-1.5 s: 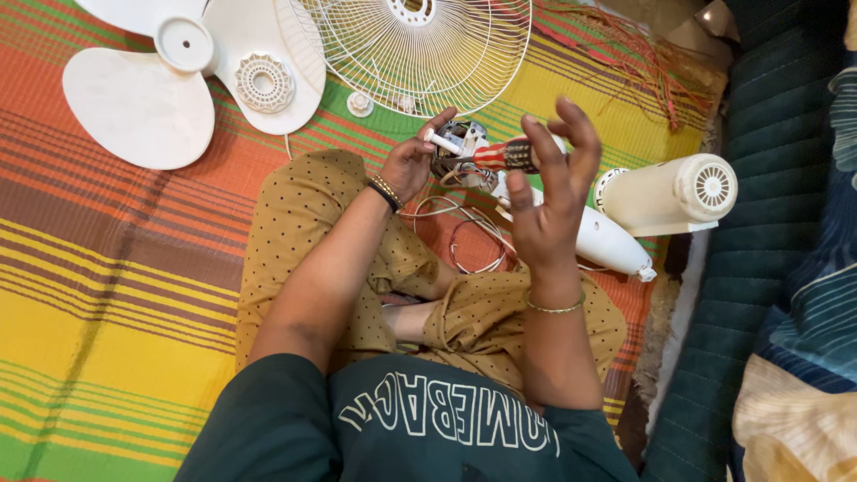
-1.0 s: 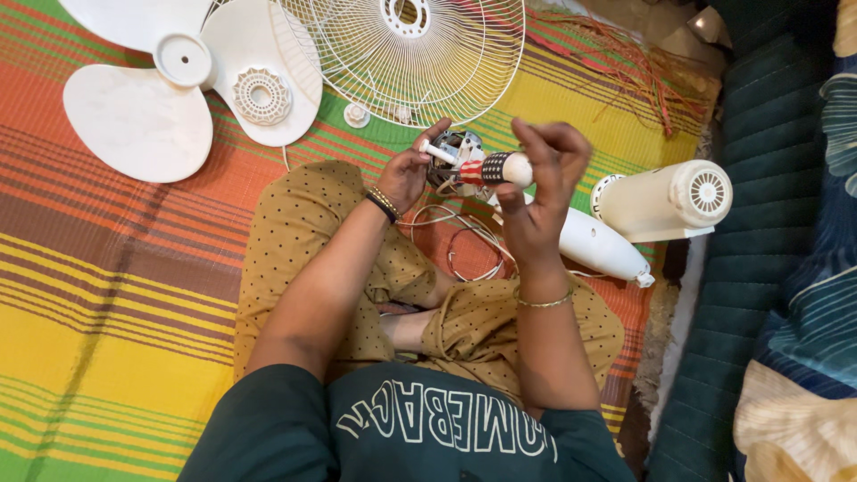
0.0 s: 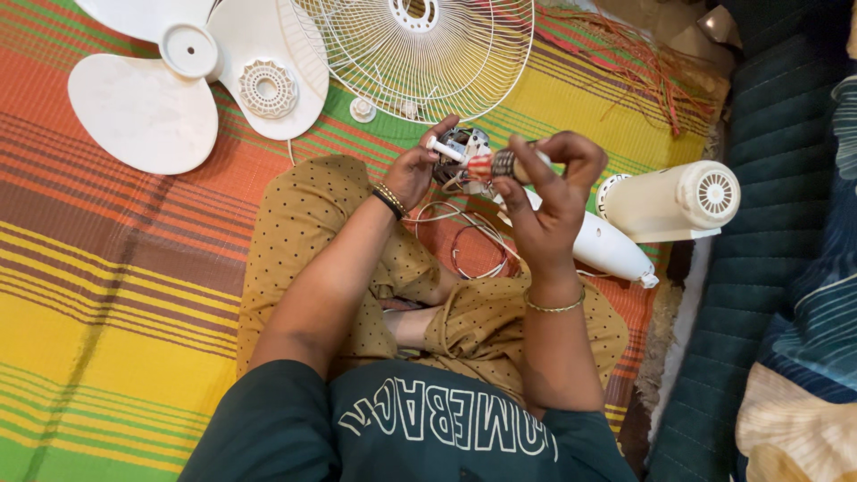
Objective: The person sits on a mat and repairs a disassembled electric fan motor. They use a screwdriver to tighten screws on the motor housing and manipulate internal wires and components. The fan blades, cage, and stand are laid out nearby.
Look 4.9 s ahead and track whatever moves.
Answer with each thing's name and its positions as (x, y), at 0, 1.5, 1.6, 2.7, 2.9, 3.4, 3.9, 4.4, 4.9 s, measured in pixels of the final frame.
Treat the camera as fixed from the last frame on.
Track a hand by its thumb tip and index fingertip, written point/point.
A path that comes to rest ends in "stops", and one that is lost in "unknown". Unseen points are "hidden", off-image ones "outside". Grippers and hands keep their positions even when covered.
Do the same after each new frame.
red flag-pattern screwdriver: (490, 166) (485, 168) (497, 157) (466, 164) (465, 157) (458, 161) (451, 162) (429, 164) (435, 170)
fan motor with white stand: (463, 158) (459, 162) (464, 163) (463, 176) (462, 175) (457, 173) (456, 169) (437, 160) (437, 161)
left hand: (430, 158)/(454, 117) (427, 160)/(452, 120) (428, 161)/(452, 121) (427, 169)/(449, 123) (426, 165)/(447, 125) (424, 164)/(444, 123) (420, 163)/(443, 118) (411, 158)/(434, 116) (409, 157)/(432, 119)
right hand: (492, 179)/(516, 136) (513, 184)/(516, 138) (507, 170)/(538, 126) (479, 115)/(520, 121) (483, 150)/(476, 126) (479, 74)/(544, 63) (444, 109)/(476, 64) (408, 173)/(418, 126) (407, 172)/(447, 116)

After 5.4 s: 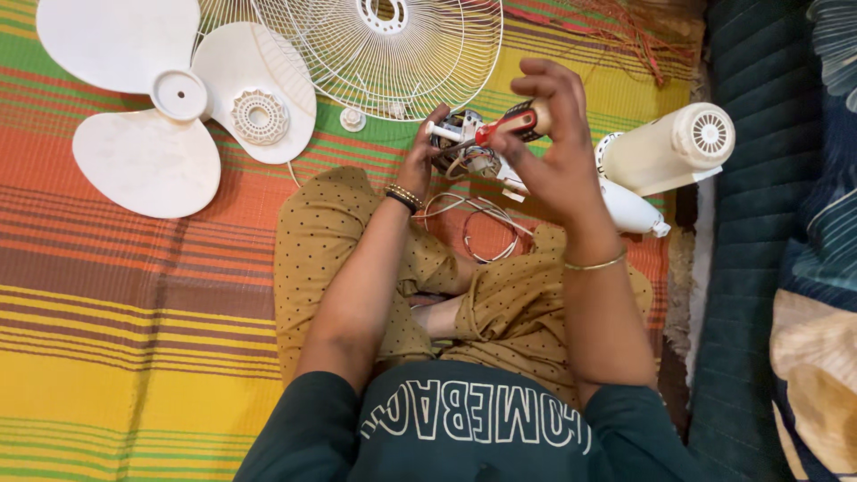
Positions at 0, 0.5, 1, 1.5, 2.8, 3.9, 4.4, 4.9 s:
red flag-pattern screwdriver: (503, 127) (549, 181) (472, 203) (468, 240) stops
left hand: (431, 151)/(444, 107) (425, 146)/(441, 107) (424, 148)/(443, 110) (434, 149)/(437, 104) (430, 156)/(421, 150) (431, 158)/(432, 148) (439, 160)/(429, 155) (434, 160)/(429, 158)
right hand: (498, 138)/(522, 98) (588, 159)/(604, 152) (490, 199)/(507, 182) (484, 189)/(503, 152) (480, 183)/(494, 154) (490, 189)/(496, 156) stops

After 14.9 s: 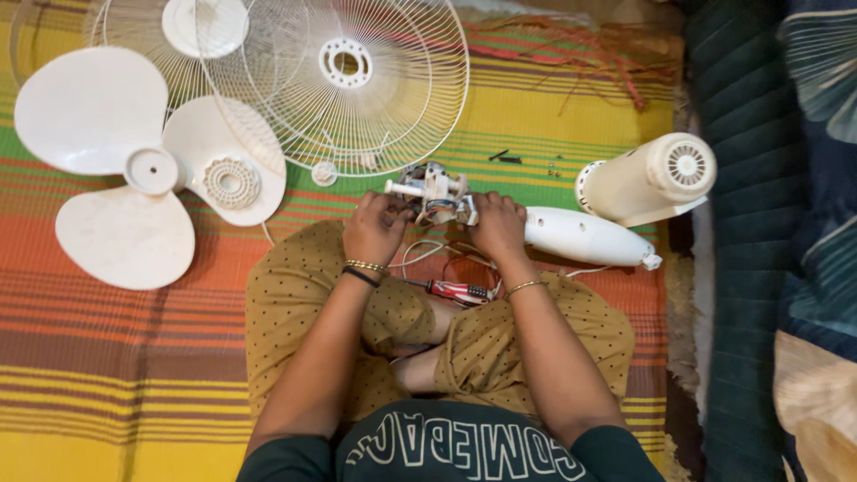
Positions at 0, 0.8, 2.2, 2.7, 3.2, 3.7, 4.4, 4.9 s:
fan motor with white stand: (435, 194) (441, 167) (440, 163) (427, 146) (427, 140) (428, 144) (422, 156) (417, 170)
left hand: (411, 214)/(400, 211) outside (404, 188)/(395, 159) (401, 166)/(393, 141) (400, 170)/(393, 141) (398, 172)/(393, 142) (390, 175)/(384, 150) (383, 180)/(385, 166)
right hand: (462, 229)/(473, 197) (476, 206)/(498, 180) (483, 203)/(488, 192) (461, 198)/(463, 191) (432, 210)/(464, 171) (429, 204)/(462, 174) (434, 206)/(462, 168) (440, 206)/(453, 180)

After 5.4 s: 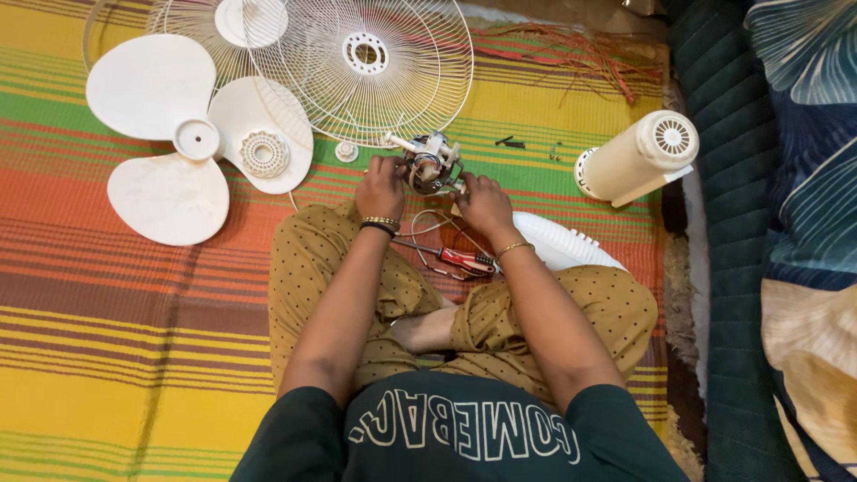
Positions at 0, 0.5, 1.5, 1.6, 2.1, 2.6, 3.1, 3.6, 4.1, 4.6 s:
left hand: (400, 168)/(401, 165) (405, 170)/(407, 166) (392, 177)/(393, 155) (399, 187)/(402, 154) (393, 179)/(405, 160) (390, 174)/(397, 161) (399, 171)/(402, 166) (398, 180)/(400, 167) (393, 171)/(402, 168) (403, 177)/(397, 166)

